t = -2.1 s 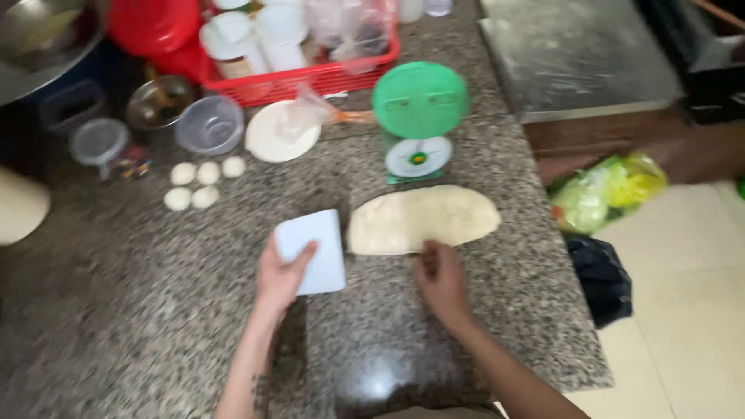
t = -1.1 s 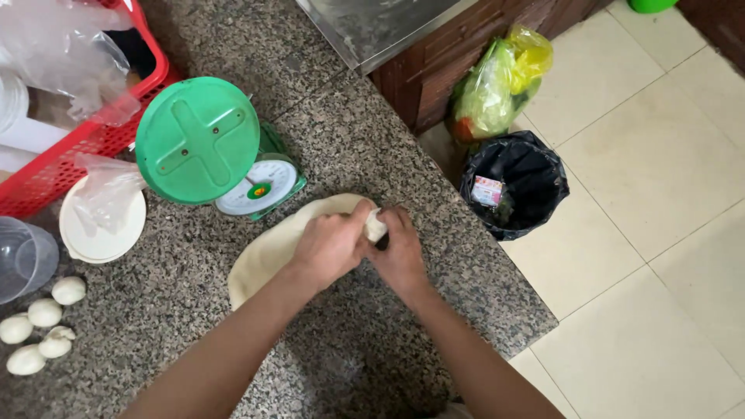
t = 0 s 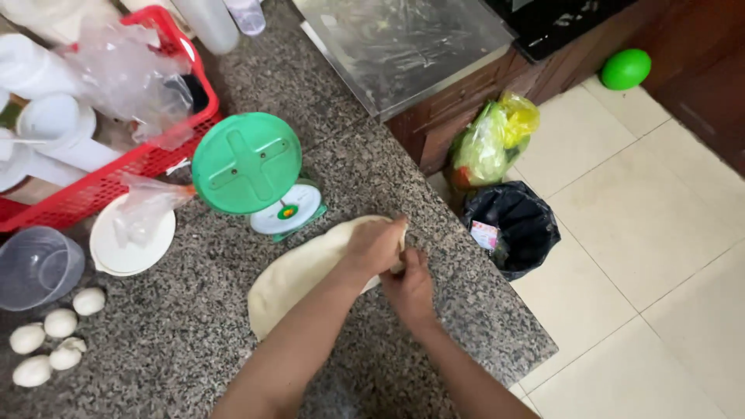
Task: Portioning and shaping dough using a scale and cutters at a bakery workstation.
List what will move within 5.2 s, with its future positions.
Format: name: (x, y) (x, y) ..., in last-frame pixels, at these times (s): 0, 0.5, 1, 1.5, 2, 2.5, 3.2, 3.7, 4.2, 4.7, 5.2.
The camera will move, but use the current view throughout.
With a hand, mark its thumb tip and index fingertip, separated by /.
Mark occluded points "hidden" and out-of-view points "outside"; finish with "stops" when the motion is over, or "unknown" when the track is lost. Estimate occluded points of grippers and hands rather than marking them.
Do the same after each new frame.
pale blue plastic dough scraper: hidden (397, 242) (407, 231) (395, 243) (382, 256) (368, 270) (342, 288) (323, 301) (338, 284) (288, 309) (220, 342)
large dough slab: (310, 270) (307, 271) (312, 265) (328, 258) (322, 259) (317, 262) (325, 256) stops
long dough strip: hidden hidden hidden (368, 285) (371, 280) (372, 291) (361, 304) (358, 307) (348, 322) (330, 319) (312, 353)
left hand: (397, 244)/(400, 224) (380, 257)/(387, 242) (391, 268)/(401, 224) (335, 277)/(353, 258) (346, 291)/(364, 272) (356, 280)/(361, 270) (298, 300)/(313, 287) (306, 312)/(317, 292) (331, 296)/(336, 271) (270, 318)/(275, 308) (219, 336)/(205, 318)
right hand: (383, 267)/(400, 258) (384, 266)/(390, 253) (381, 280)/(392, 261) (356, 294)/(376, 269) (356, 291)/(377, 275) (352, 307)/(372, 286) (306, 313)/(336, 295) (308, 314)/(330, 300) (321, 359)/(330, 318) (284, 355)/(296, 307) (316, 387)/(309, 356)

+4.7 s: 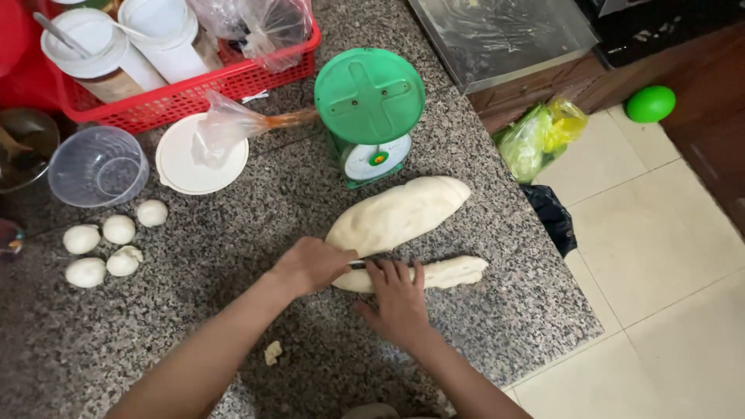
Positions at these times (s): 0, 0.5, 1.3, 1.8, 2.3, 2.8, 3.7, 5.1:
pale blue plastic dough scraper: (356, 263) (282, 285) (223, 296) stops
long dough strip: (410, 275) (399, 297) (404, 296) (400, 318) (407, 316) stops
left hand: (343, 268)/(346, 259) (289, 277)/(274, 259) (381, 321)/(364, 309) (361, 407)/(319, 369) outside outside outside outside
right hand: (356, 304)/(372, 260) (395, 334)/(389, 304) (445, 308)/(439, 279) (445, 301)/(429, 253) outside outside outside outside

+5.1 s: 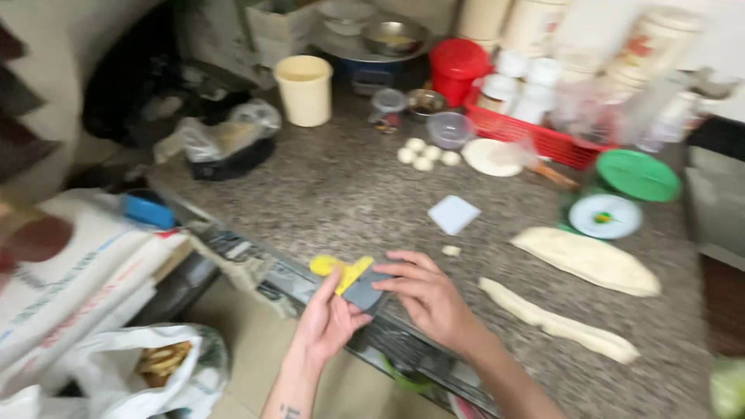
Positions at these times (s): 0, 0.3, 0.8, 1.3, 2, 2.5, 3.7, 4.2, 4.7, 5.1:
long dough strip: (559, 325) (559, 325) (559, 325) (559, 325) (560, 322) (568, 320) (608, 297) (608, 297) (595, 302) (609, 296)
yellow-handled metal scraper: (353, 279) (401, 240) (426, 224) (452, 271) (488, 286) (519, 320) (487, 294) (491, 286) (536, 333) (533, 322)
small cut dough piece: hidden hidden hidden hidden hidden (490, 289) (677, 166) (701, 155) stops
left hand: (335, 272)/(368, 272) (411, 250)/(402, 237) (464, 226)/(444, 215) (463, 274)/(451, 282) (485, 288)/(482, 274) (511, 318)/(507, 307) (476, 298)/(471, 287) (503, 294)/(487, 296) (528, 333)/(524, 309) (537, 327)/(521, 318)
right hand: (398, 297)/(375, 288) (528, 249)/(522, 244) (484, 205)/(480, 215) (531, 262)/(531, 254) (508, 312)/(509, 297) (513, 307)/(510, 299) (652, 181)/(684, 139) (595, 237)/(607, 221) (528, 324)/(523, 306) (522, 318)/(522, 309)

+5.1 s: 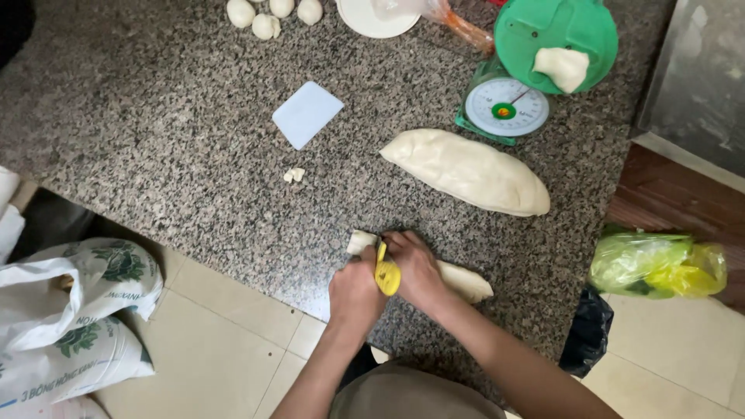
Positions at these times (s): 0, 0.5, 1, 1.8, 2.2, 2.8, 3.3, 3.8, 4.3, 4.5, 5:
long dough strip: (433, 270) (451, 289) (451, 289) (451, 289) (451, 289) (451, 289) (451, 289) (451, 289) (451, 289) (413, 272) (427, 266)
yellow-handled metal scraper: (384, 268) (353, 304) (330, 258) (443, 284) (445, 285) (232, 283) (208, 246) (215, 244) (313, 249) (375, 258) (407, 288)
small cut dough piece: (561, 68) (561, 68) (561, 68) (568, 225) (535, 283) (297, 185) (283, 175) (186, 120) (211, 154) stops
small cut dough piece: (362, 243) (372, 246) (448, 95) (507, 45) stops
left hand: (384, 275)/(373, 262) (347, 303)/(342, 289) (318, 267)/(314, 253) (458, 300)/(453, 282) (461, 298)/(451, 273) (255, 275)/(237, 264) (222, 240)/(218, 230) (231, 242)/(233, 242) (321, 261)/(320, 264) (373, 273)/(368, 260) (400, 296)/(396, 267)
right hand: (377, 261)/(378, 251) (366, 264)/(368, 220) (440, 116)/(457, 51) (580, 212)/(558, 211) (534, 275)/(525, 264) (304, 186)/(300, 173) (296, 180)/(295, 172) (207, 123)/(188, 96) (391, 234)/(394, 217) (397, 276)/(397, 244) (402, 269)/(401, 252)

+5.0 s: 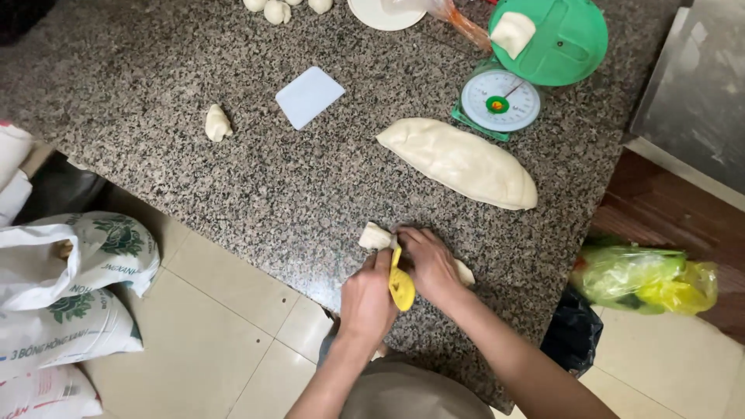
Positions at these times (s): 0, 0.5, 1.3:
long dough strip: (419, 255) (447, 272) (434, 276)
yellow-handled metal scraper: (398, 277) (415, 237) (320, 248)
small cut dough piece: (375, 236) (375, 236) (440, 176)
left hand: (390, 284)/(389, 256) (402, 254)/(399, 229) (314, 264)/(320, 259)
right hand: (396, 259)/(396, 242) (381, 273)/(397, 246) (431, 195)/(450, 158)

